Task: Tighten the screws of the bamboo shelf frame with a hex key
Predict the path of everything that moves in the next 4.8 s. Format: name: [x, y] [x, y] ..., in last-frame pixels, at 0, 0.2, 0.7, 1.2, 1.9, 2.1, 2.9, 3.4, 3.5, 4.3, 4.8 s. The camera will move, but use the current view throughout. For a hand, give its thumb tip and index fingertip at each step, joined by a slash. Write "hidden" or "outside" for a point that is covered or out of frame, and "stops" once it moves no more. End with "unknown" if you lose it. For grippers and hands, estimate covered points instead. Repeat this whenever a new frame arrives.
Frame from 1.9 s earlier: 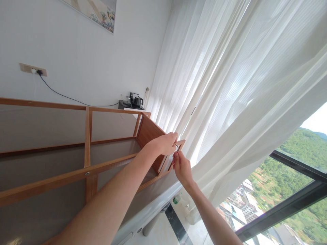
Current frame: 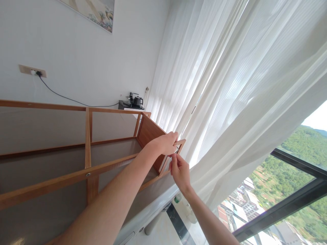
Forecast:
right hand: [174, 154]/[169, 161] [175, 154]/[171, 159] [177, 153]/[173, 159] [179, 153]/[178, 159] [175, 153]/[170, 159] [175, 154]/[171, 159] [178, 153]/[177, 160] [179, 152]/[180, 159] [178, 152]/[178, 160] [176, 152]/[174, 159] [179, 153]/[179, 160]

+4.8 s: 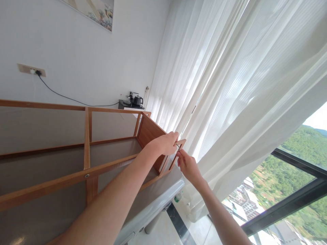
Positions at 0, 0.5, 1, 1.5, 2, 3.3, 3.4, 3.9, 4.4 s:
right hand: [179, 153]/[179, 161] [179, 154]/[180, 160] [176, 153]/[173, 161] [177, 153]/[176, 160] [178, 154]/[177, 160] [178, 155]/[176, 161] [178, 154]/[176, 160] [181, 154]/[180, 159] [185, 152]/[183, 155]

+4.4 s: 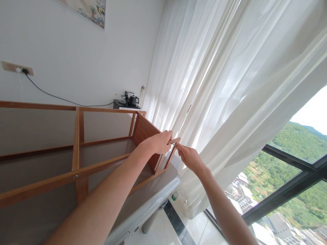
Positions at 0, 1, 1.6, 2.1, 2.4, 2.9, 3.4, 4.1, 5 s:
metal hex key: [175, 144] [173, 147] [173, 148] [173, 147] [173, 147] [175, 145] [175, 144] [175, 143] [174, 157]
right hand: [179, 150]/[177, 153] [173, 152]/[173, 158] [172, 153]/[170, 158] [173, 151]/[171, 158] [175, 152]/[173, 157] [178, 152]/[174, 154] [180, 150]/[175, 153] [178, 150]/[175, 152] [175, 161]/[173, 166]

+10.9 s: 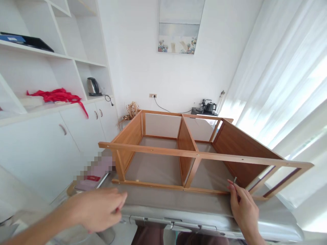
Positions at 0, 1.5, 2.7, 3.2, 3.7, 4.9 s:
metal hex key: [235, 181] [219, 175] [224, 175] [218, 173] [222, 176] [267, 205]
left hand: [115, 211]/[112, 209] [216, 177]/[220, 179] [219, 177]/[222, 180] [216, 174]/[219, 179] unknown
right hand: [230, 187]/[228, 183] [220, 176]/[219, 175] [227, 175]/[222, 173] [222, 173]/[219, 174] [226, 175]/[223, 172] [273, 209]/[264, 206]

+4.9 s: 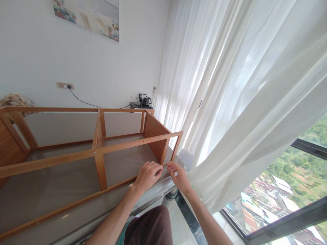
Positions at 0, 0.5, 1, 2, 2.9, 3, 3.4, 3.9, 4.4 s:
left hand: [159, 171]/[163, 172] [162, 174]/[164, 176] [161, 173]/[166, 175] [161, 171]/[165, 171] [162, 168]/[163, 172] [162, 168]/[162, 172] [162, 168]/[159, 163] [161, 167]/[159, 163] [160, 167]/[159, 160]

